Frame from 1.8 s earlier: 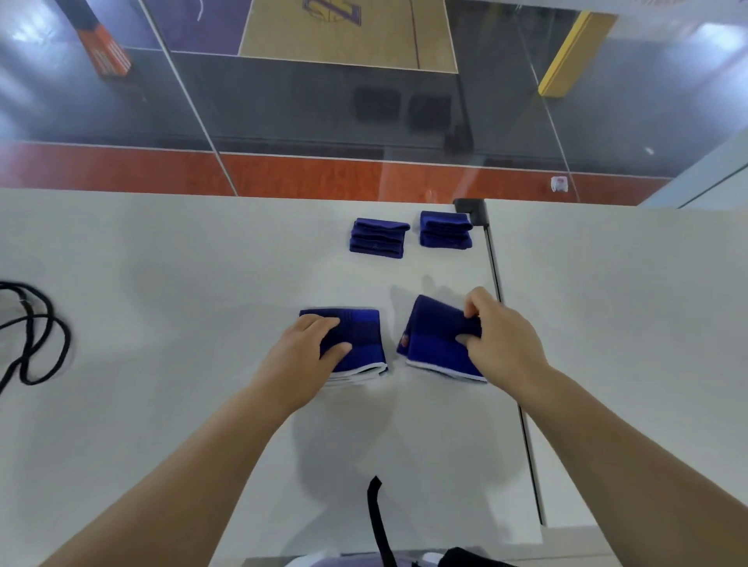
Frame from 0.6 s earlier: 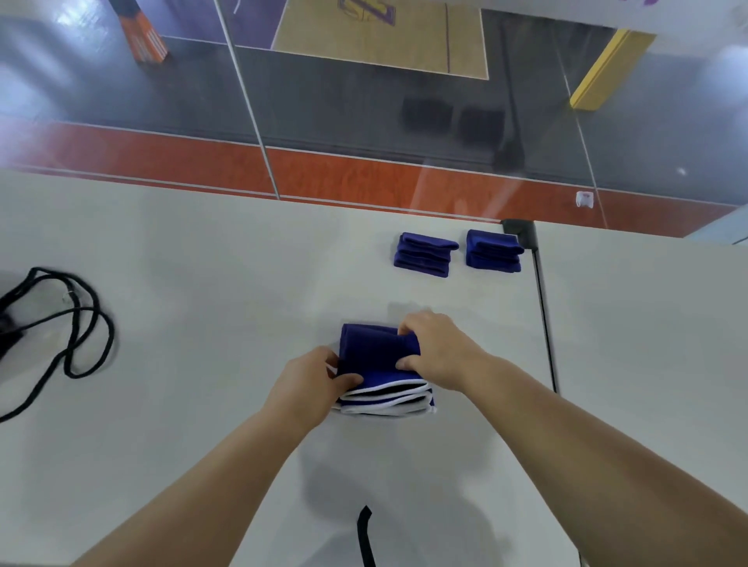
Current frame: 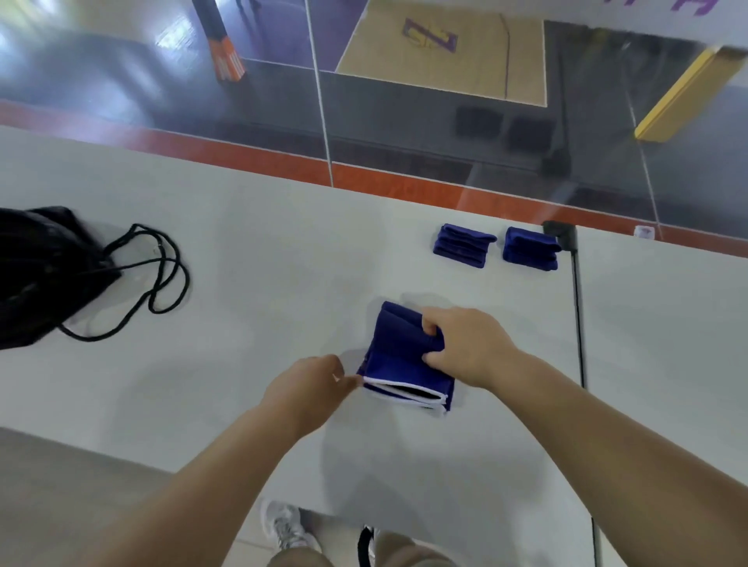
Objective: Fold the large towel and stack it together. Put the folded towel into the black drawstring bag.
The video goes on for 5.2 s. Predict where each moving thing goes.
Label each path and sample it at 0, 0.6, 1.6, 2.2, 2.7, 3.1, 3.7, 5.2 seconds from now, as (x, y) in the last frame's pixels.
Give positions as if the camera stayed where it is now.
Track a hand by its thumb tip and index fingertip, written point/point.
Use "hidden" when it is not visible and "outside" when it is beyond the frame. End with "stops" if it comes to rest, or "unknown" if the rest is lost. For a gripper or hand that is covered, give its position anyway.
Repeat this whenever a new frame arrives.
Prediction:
blue towel with white trim: (407, 354) (189, 423) outside outside outside stops
blue towel with white trim: (400, 383) (175, 403) outside outside outside stops
small folded blue towel: (464, 246) (464, 246) (464, 246) (464, 246) (464, 246) (464, 246) (464, 246) (445, 268)
small folded blue towel: (531, 248) (531, 248) (531, 248) (531, 248) (531, 248) (531, 248) (531, 248) (501, 300)
black drawstring bag: (41, 271) (41, 271) (41, 271) (100, 312) (116, 310) (92, 279) stops
left hand: (358, 370)/(341, 373) (109, 459)/(112, 433) outside outside outside outside/(3, 300) (241, 385)/(240, 376) (429, 283)/(433, 261)
right hand: (430, 351)/(434, 338) (243, 382)/(218, 373) outside (7, 261)/(16, 240) outside (73, 347)/(116, 305) (341, 449)/(380, 416) (486, 310)/(504, 297)

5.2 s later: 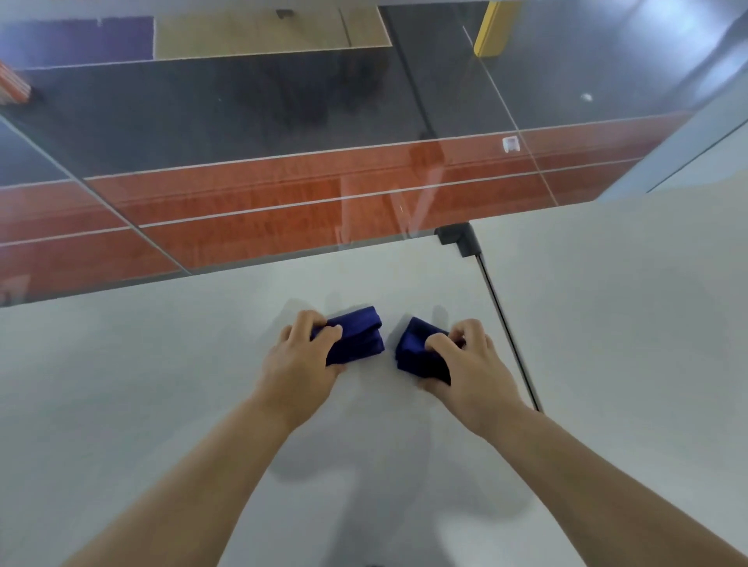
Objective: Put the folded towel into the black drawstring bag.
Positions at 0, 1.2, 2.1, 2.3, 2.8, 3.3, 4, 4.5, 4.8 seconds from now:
small folded blue towel: (351, 336) (315, 448) outside outside outside outside outside outside outside
small folded blue towel: (425, 350) (411, 425) outside outside outside outside outside outside outside
black drawstring bag: outside outside outside outside outside outside (52, 511) (18, 530) (3, 532)
left hand: (338, 369)/(334, 335) (310, 481)/(307, 454) outside outside outside outside outside outside outside
right hand: (415, 378)/(429, 350) (418, 439)/(420, 434) outside outside outside outside outside outside outside

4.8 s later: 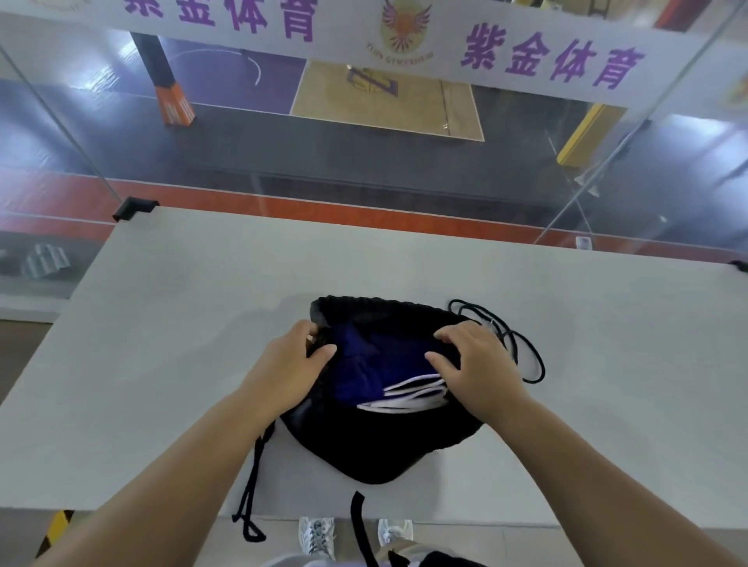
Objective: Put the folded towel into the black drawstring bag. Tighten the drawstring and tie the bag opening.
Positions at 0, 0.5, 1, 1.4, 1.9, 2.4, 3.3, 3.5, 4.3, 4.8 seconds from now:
blue towel with white trim: (404, 372) (414, 372) (439, 382) hidden hidden hidden hidden hidden hidden hidden
blue towel with white trim: (403, 400) (407, 401) (437, 411) hidden hidden hidden hidden hidden hidden hidden
small folded blue towel: (355, 347) (362, 350) (382, 359) hidden hidden hidden hidden hidden hidden hidden
small folded blue towel: (356, 381) (367, 381) (391, 398) hidden hidden hidden hidden hidden hidden hidden
black drawstring bag: (386, 392) (376, 389) (376, 381) (379, 313) (395, 265) (405, 287) (386, 301) (392, 306) (380, 304) (381, 308)
left hand: (333, 339)/(326, 332) (344, 348)/(336, 350) (322, 341)/(317, 358) (309, 179)/(308, 218) (311, 165)/(287, 191) (589, 229)/(534, 133) (501, 207)/(529, 196) (512, 215)/(541, 202) (457, 223)/(450, 217) (476, 229)/(474, 222)
right hand: (428, 354)/(436, 335) (478, 381)/(477, 344) (522, 310)/(544, 338) (599, 171)/(612, 217) (647, 123)/(680, 162) (663, 92)/(640, 139) (604, 264)/(602, 215) (536, 264)/(528, 207) (694, 204)/(700, 256) (495, 267)/(494, 232)

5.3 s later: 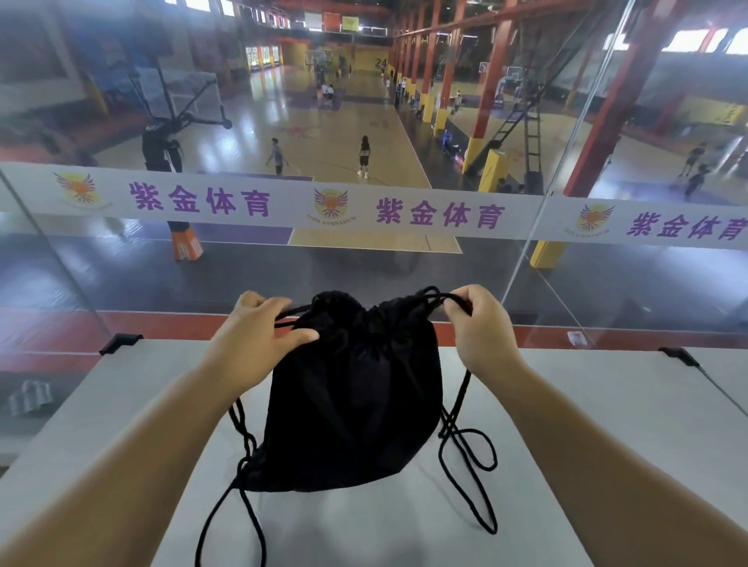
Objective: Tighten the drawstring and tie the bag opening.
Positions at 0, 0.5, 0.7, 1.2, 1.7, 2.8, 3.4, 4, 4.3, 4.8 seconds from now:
black drawstring bag: (354, 395) (336, 425) (339, 434) (343, 438) (343, 440) (375, 433) (383, 424) (371, 416) (373, 426) (384, 431)
left hand: (316, 331)/(296, 316) (314, 328)/(314, 351) (257, 307)/(264, 325) (312, 384)/(305, 341) (327, 358)/(325, 375) (384, 364)/(377, 352) (378, 343)/(368, 349) (308, 344)/(304, 352) (350, 373)/(342, 343) (365, 363)/(367, 363)
right hand: (450, 295)/(444, 300) (299, 368)/(301, 317) (336, 367)/(338, 358) (358, 375)/(359, 363) (351, 370)/(356, 364) (400, 364)/(407, 327) (442, 336)/(443, 328) (495, 333)/(501, 356) (445, 362)/(454, 336) (454, 388)/(456, 385)

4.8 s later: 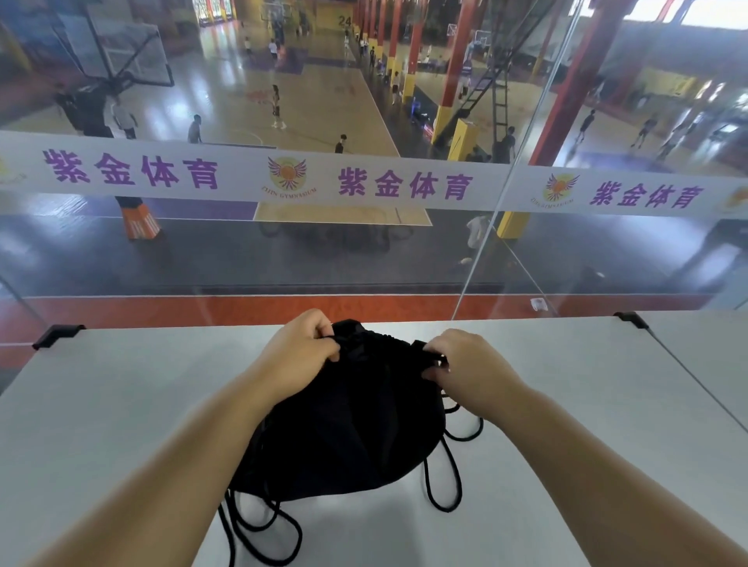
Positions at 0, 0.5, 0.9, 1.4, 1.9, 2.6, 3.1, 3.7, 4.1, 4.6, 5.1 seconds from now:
black drawstring bag: (351, 416) (351, 409) (356, 406) (336, 422) (354, 428) (424, 528) outside hidden hidden hidden hidden
left hand: (329, 347)/(331, 347) (337, 329)/(325, 343) (314, 341)/(310, 354) (307, 330)/(310, 339) (312, 376)/(312, 380) (324, 457)/(315, 462) outside unknown
right hand: (422, 368)/(425, 365) (401, 330)/(414, 356) (435, 321)/(437, 340) (324, 360)/(324, 329) (374, 358)/(379, 365) (490, 405)/(490, 416) outside unknown

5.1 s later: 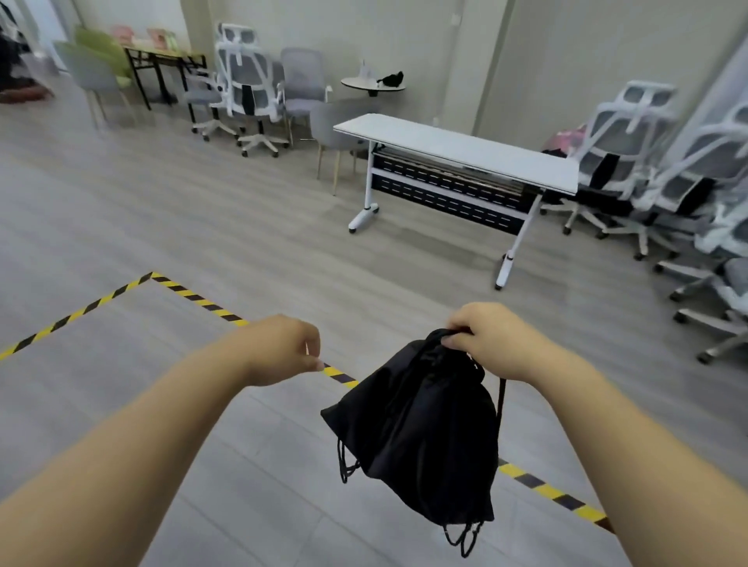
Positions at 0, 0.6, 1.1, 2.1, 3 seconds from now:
black drawstring bag: (423, 430) (427, 238) (424, 179) (428, 94) (435, 83)
left hand: (327, 359)/(317, 358) (365, 206)/(360, 209) (390, 155)/(387, 157) (401, 96)/(399, 97) (413, 89)/(410, 91)
right hand: (443, 335)/(454, 347) (446, 196)/(447, 204) (444, 145)/(446, 152) (449, 62)/(448, 62) (440, 69)/(440, 71)

